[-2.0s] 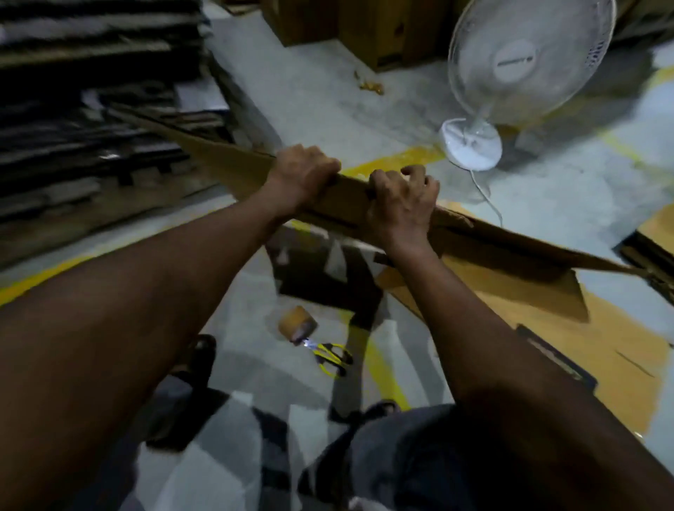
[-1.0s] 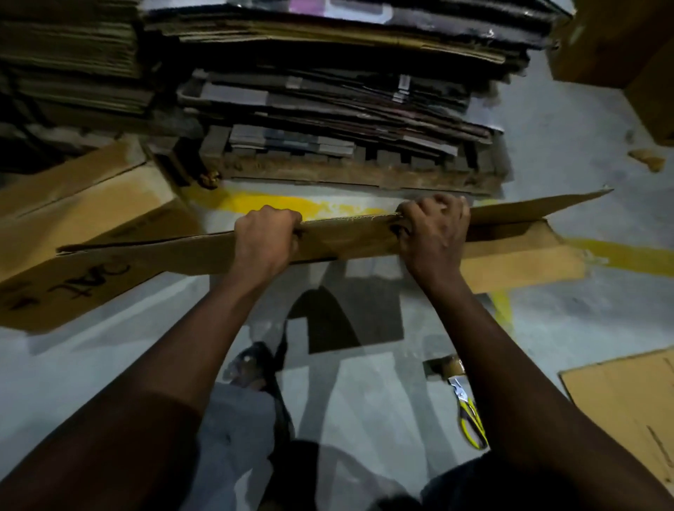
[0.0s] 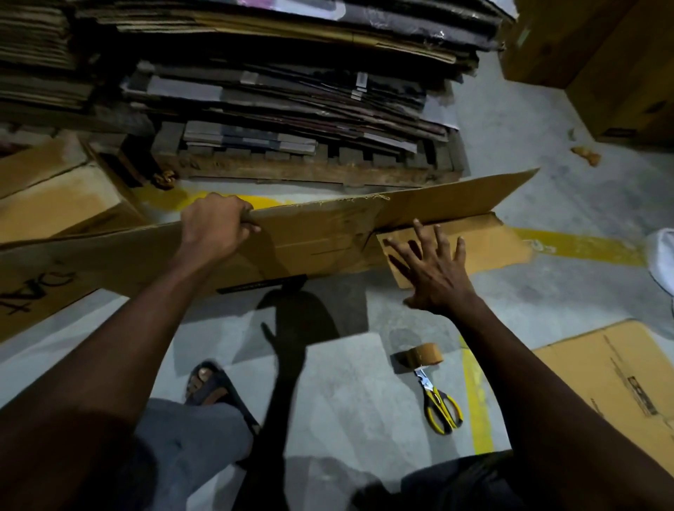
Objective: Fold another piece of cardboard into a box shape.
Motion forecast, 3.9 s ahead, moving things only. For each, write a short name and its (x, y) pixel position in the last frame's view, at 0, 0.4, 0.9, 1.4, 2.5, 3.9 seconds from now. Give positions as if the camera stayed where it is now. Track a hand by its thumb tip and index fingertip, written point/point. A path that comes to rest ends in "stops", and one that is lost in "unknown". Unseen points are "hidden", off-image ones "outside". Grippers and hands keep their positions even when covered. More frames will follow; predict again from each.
brown cardboard box: (311, 240) (312, 257) (311, 280) (310, 271) (313, 278) (333, 257)
left hand: (256, 220)/(245, 219) (259, 245)/(254, 237) (264, 279)/(265, 272) (283, 267)/(277, 265) (297, 272)/(283, 286) (283, 237)/(290, 214)
right hand: (404, 301)/(397, 238) (420, 236)/(416, 210) (392, 268)/(390, 258) (362, 276)/(361, 239) (355, 273)/(350, 258) (346, 287)/(335, 286)

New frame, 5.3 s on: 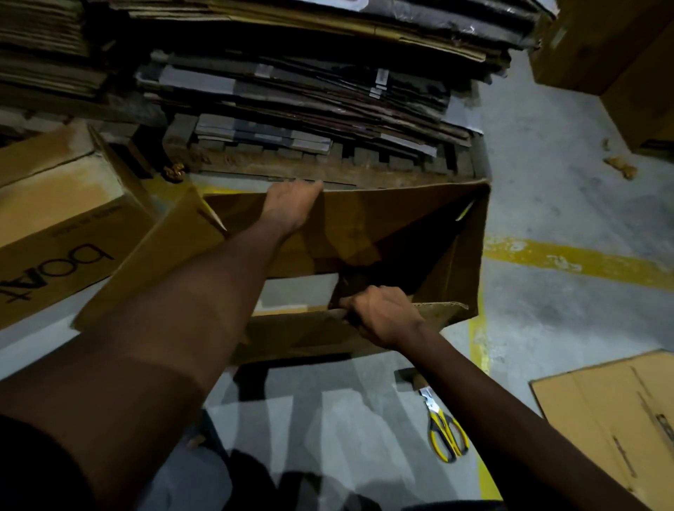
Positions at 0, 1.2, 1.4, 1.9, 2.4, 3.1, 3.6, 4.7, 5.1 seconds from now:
brown cardboard box: (321, 269) (310, 277) (314, 272) (312, 278) (313, 276) (309, 276) (305, 269) (305, 287) (294, 288)
left hand: (295, 205)/(309, 190) (194, 297)/(192, 297) (221, 290)/(213, 286) (241, 331)/(252, 301) (247, 322)/(236, 327) (262, 332)/(267, 289) (282, 350)/(289, 314) (320, 335)/(315, 318) (404, 341)/(411, 299)
right hand: (350, 314)/(336, 301) (362, 369)/(368, 368) (358, 358)/(359, 355) (354, 373)/(363, 363) (338, 349)/(327, 343) (345, 326)/(346, 295) (324, 259)/(326, 228) (342, 298)/(348, 272) (410, 300)/(419, 277)

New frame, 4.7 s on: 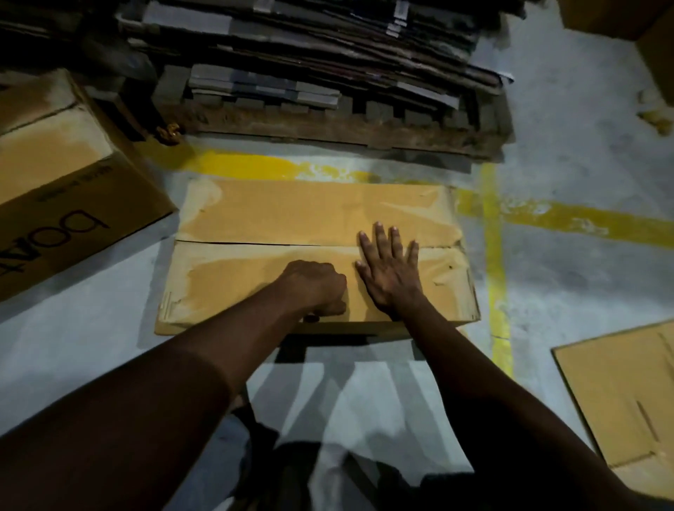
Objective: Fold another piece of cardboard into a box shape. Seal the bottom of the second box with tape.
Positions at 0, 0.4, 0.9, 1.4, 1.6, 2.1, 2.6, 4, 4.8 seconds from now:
brown cardboard box: (319, 253) (310, 254) (331, 255) (332, 253) (334, 252) (332, 253) (324, 252) stops
roll of brown packing tape: (444, 344) (444, 344) (444, 344) (444, 344) (444, 344) (444, 344) (519, 290) (264, 194) (293, 228)
yellow and black scissors: (461, 395) (461, 395) (461, 395) (461, 395) (464, 390) (463, 387) (543, 341) (298, 200) (328, 224)
left hand: (341, 303)/(334, 285) (433, 308)/(439, 263) (466, 325)/(473, 279) (460, 320)/(478, 278) (461, 320)/(479, 279) (455, 319)/(477, 281) (464, 300)/(477, 263) (254, 217)/(246, 178) (302, 224)/(276, 205)
right hand: (361, 264)/(367, 235) (436, 264)/(446, 239) (478, 354)/(483, 350) (454, 354)/(454, 360) (452, 382)/(470, 378) (452, 405)/(473, 388) (521, 362)/(549, 352) (309, 226)/(315, 214) (323, 240)/(332, 254)

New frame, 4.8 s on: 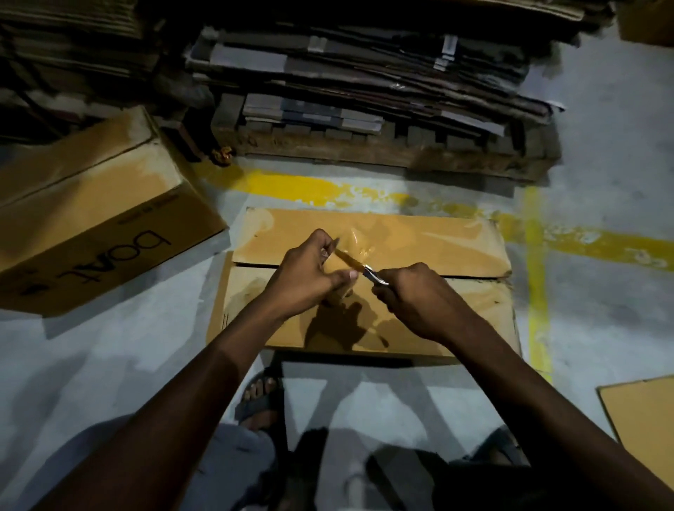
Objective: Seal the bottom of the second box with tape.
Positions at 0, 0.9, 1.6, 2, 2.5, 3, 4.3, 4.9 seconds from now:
roll of brown packing tape: (343, 266) (299, 302) (303, 296) (324, 294) (328, 296) (342, 282) (263, 262) (273, 264)
yellow and black scissors: (385, 281) (410, 265) (400, 255) stops
left hand: (357, 271)/(333, 253) (326, 273)/(324, 271) (311, 253)/(314, 254) (319, 244)/(326, 252) (286, 233)/(298, 230) (307, 249)/(307, 237) (208, 247)/(208, 243) (236, 260)/(235, 255)
right hand: (374, 285)/(382, 298) (393, 259)/(398, 246) (324, 237)/(315, 243) (322, 251)/(323, 255) (310, 288)/(325, 267) (322, 293)/(329, 271) (260, 272)/(262, 239) (268, 267)/(260, 232)

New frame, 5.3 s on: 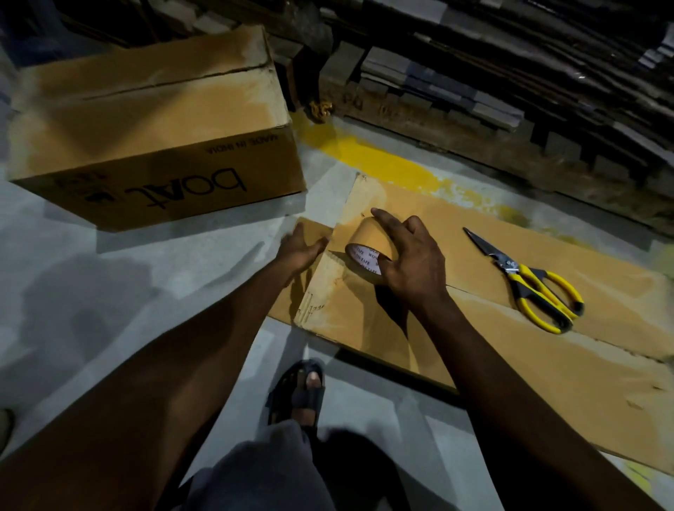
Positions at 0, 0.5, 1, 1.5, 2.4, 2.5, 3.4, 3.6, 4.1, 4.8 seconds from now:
roll of brown packing tape: (371, 250) (390, 249) (445, 265) (441, 266) (441, 266) (441, 266) (516, 286) (510, 291) (593, 323) (584, 318)
yellow and black scissors: (530, 283) (530, 283) (530, 283) (530, 283) (499, 233) (509, 236) (527, 245) stops
left hand: (328, 233)/(310, 216) (357, 274)/(348, 224) (397, 283)/(389, 233) (421, 296)/(408, 251) (425, 295)/(410, 249) (422, 293)/(411, 249) (473, 324)/(469, 269) (482, 334)/(481, 282) (487, 332)/(486, 278) (536, 343)/(527, 290)
right hand: (381, 257)/(380, 205) (398, 266)/(417, 222) (469, 284)/(480, 242) (472, 292)/(492, 240) (506, 266)/(515, 226) (498, 276)/(509, 231) (526, 296)/(542, 258) (511, 298)/(529, 252) (635, 341)/(620, 292) (605, 337)/(636, 295)

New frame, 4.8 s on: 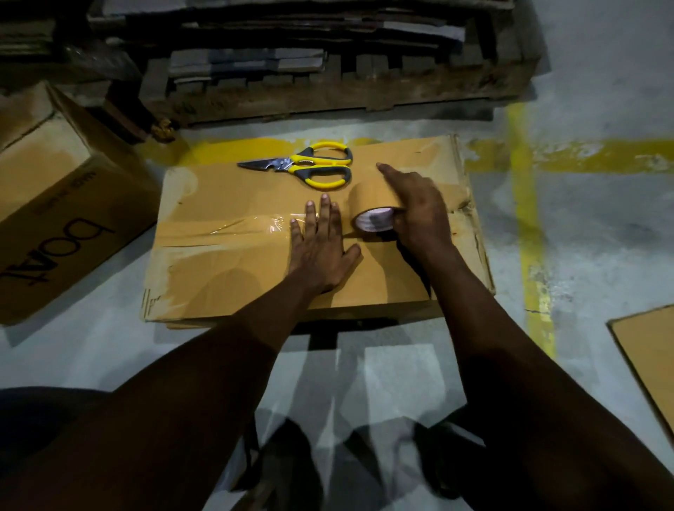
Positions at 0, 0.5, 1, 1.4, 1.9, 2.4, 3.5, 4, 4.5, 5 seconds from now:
roll of brown packing tape: (376, 204) (412, 200) (431, 199) (481, 189) (475, 192) (426, 209) (465, 236) stops
yellow and black scissors: (303, 165) (303, 165) (303, 165) (303, 165) (303, 165) (303, 165) (303, 165) (303, 165) (332, 211) (394, 229)
left hand: (356, 245)/(334, 203) (386, 246)/(366, 202) (424, 250)/(405, 204) (450, 248)/(434, 200) (460, 249)/(442, 199) (436, 254)/(413, 210) (309, 260)/(297, 224) (221, 254)/(196, 224) (318, 280)/(319, 236) (350, 281)/(351, 233)
right hand: (395, 212)/(396, 165) (415, 204)/(427, 156) (458, 206)/(461, 172) (503, 201)/(500, 177) (495, 207)/(494, 195) (460, 221)/(451, 203) (389, 233)/(408, 201) (281, 211)/(289, 184) (336, 242)/(355, 216) (395, 245)/(417, 245)

